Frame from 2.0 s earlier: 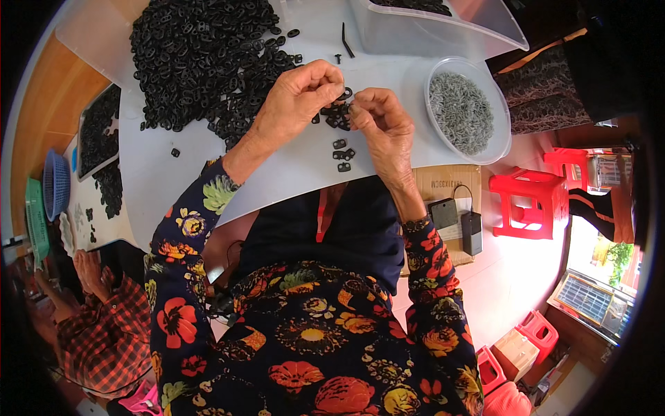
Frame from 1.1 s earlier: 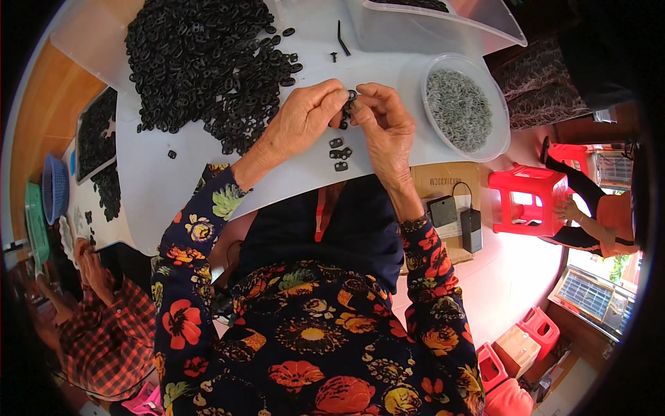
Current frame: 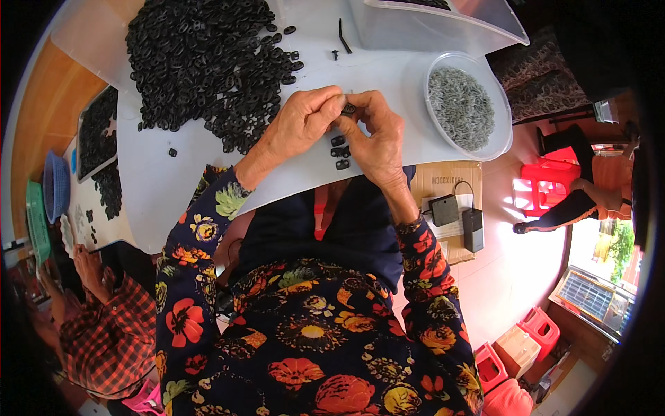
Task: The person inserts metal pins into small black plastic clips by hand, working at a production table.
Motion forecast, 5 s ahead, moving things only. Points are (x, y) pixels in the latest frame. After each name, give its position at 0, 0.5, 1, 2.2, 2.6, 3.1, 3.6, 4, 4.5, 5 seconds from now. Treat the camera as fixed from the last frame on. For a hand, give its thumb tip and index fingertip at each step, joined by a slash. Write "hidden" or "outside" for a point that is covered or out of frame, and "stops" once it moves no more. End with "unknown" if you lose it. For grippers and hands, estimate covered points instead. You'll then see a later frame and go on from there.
left hand: (345, 99)/(331, 115) (346, 98)/(332, 117) (344, 97)/(333, 116) (262, 53)/(267, 77) (270, 53)/(275, 79) (275, 54)/(280, 81) (296, 71)/(298, 97) (300, 71)/(303, 95) (325, 88)/(324, 80) (330, 82)/(324, 80)
right hand: (337, 120)/(348, 103) (338, 117)/(349, 108) (340, 117)/(348, 106) (329, 78)/(324, 73) (317, 96)/(311, 88) (315, 91)/(313, 89) (359, 77)/(358, 72) (359, 86)/(360, 81) (363, 87)/(363, 86) (370, 94)/(367, 90)

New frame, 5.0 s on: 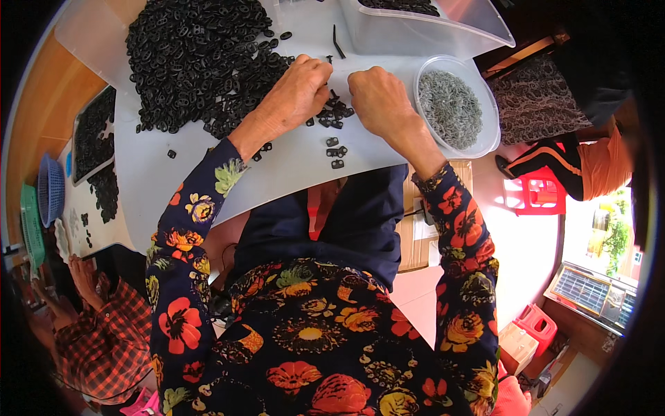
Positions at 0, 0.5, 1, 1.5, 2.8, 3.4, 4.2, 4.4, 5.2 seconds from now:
small black square clip insert: hidden (323, 92) (313, 96) (317, 99) (326, 102) stops
small metal pin: hidden hidden (346, 93) (348, 93) (332, 100) (331, 101) (328, 103) (330, 100) hidden
left hand: (325, 85)/(319, 83) (321, 89)/(324, 88) (312, 97)/(316, 93) (318, 107)/(321, 102) (323, 107)/(326, 109) (321, 108)/(323, 108) (323, 112)/(324, 107) (325, 109)/(325, 105) (325, 112)/(325, 110)
right hand: (363, 97)/(360, 93) (360, 84)/(359, 84) (356, 93)/(353, 88) (352, 98)/(350, 89) (338, 100)/(338, 86) (337, 100)/(338, 86) (335, 101)/(335, 102) (336, 99)/(337, 98) (338, 95)/(336, 95)

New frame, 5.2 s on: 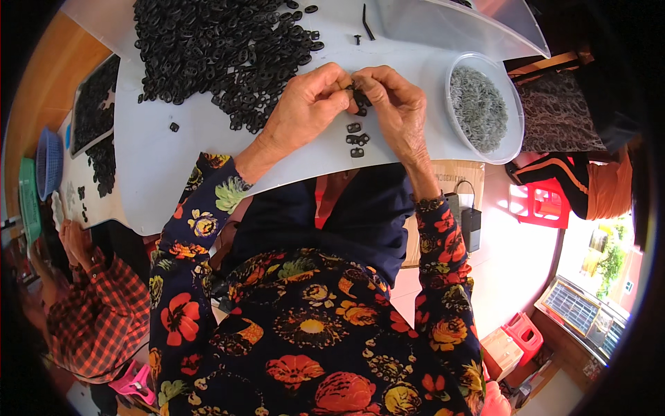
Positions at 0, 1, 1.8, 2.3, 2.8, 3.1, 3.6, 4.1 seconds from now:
small black square clip insert: (352, 87) (368, 77) (362, 78) (364, 77) (370, 75) (372, 75) (369, 75) (364, 77)
black oval plastic clip: hidden (308, 58) (335, 66) (355, 77) (357, 70) (367, 75) (364, 74) (360, 61)
left hand: (346, 95)/(347, 93) (305, 51)/(308, 44) (326, 73)/(333, 59) (343, 75)/(354, 72) (352, 66)/(356, 66) (359, 75)/(364, 72) (356, 79)/(361, 82) (353, 57)/(354, 76)
right hand: (363, 79)/(360, 78) (372, 78)/(371, 74) (368, 81)/(366, 75) (369, 79)/(365, 73) (375, 75)/(372, 67) (378, 71)/(372, 66) (377, 72)/(374, 66) (370, 76)/(369, 63)

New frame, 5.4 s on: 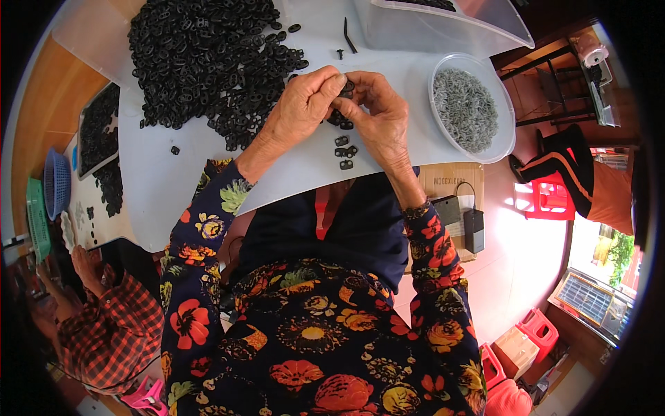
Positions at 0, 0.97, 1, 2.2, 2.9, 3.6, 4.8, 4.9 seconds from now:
black oval plastic clip: (347, 87) (348, 83) (349, 83) (340, 95) (346, 101) (344, 96) hidden hidden
left hand: (346, 78)/(339, 94) (341, 78)/(339, 89) (342, 79)/(339, 90) (334, 89)/(325, 105) (335, 96)/(329, 108) (334, 89)/(331, 103) (277, 50)/(289, 60) (286, 51)/(297, 59)
right hand: (336, 99)/(347, 79) (349, 93)/(354, 69) (349, 93)/(354, 70) (332, 110)/(341, 90) (334, 108)/(344, 94) (332, 104)/(345, 89) (335, 81)/(333, 73) (336, 90)/(333, 82)

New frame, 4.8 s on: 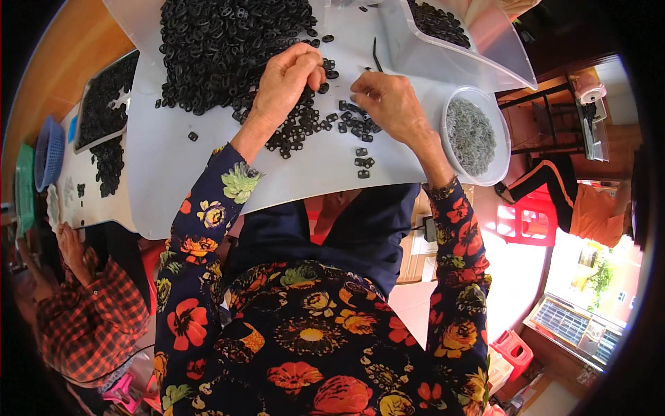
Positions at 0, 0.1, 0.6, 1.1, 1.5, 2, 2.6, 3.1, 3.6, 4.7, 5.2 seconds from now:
small black square clip insert: (344, 105) (344, 105) (353, 85) (356, 92) (355, 92) (360, 99) (361, 100) (366, 101) (359, 92) (357, 101) (352, 106)
left hand: (314, 56)/(323, 67) (322, 59)/(330, 69) (339, 81)/(342, 89) (350, 93)/(356, 85) (348, 102)/(355, 86) (354, 104)/(358, 93) (351, 106)/(362, 93) (359, 108)/(368, 95) (349, 92)/(355, 94) (351, 103)/(355, 110) (351, 107)/(356, 110)
right hand: (360, 95)/(359, 87) (358, 104)/(356, 95) (359, 86)/(356, 80) (365, 86)/(364, 86) (364, 88)/(362, 86) (366, 88)/(362, 87) (367, 83)/(363, 73) (373, 78)/(368, 71) (368, 85)/(360, 87) (366, 103)/(366, 104) (393, 104)/(394, 100)

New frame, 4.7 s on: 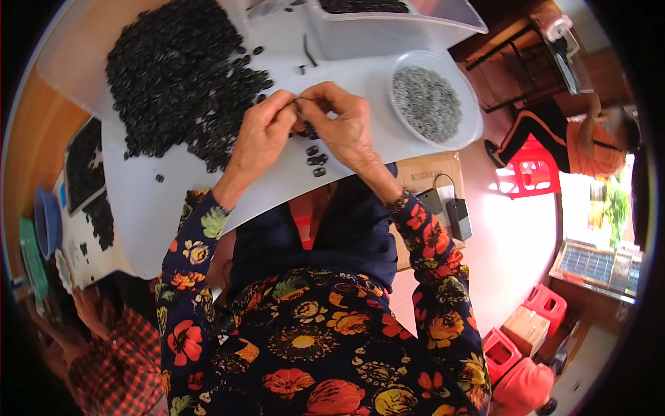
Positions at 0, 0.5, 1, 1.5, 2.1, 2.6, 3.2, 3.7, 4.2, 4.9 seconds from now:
small black square clip insert: (296, 103) (293, 109) (290, 113) (295, 114) (300, 116) (302, 114) (302, 110) (305, 110) stops
small metal pin: hidden hidden hidden (423, 91) (362, 84) (351, 88) (327, 95) (328, 108) (307, 104) (309, 104)
left hand: (292, 107)/(298, 112) (291, 111)/(298, 112) (288, 113)/(295, 114) (292, 117)/(299, 118) (296, 118)/(303, 117) (300, 120)/(306, 116) (298, 114)/(306, 113) (301, 112)/(310, 114) stops
right hand: (304, 102)/(306, 103) (331, 94)/(332, 90) (414, 85)/(413, 79) (433, 89)/(431, 87) (377, 81)/(377, 77) (360, 85)/(359, 84) (336, 90)/(331, 82) (334, 112)/(333, 107) (314, 102)/(313, 95) (315, 104)/(316, 92)

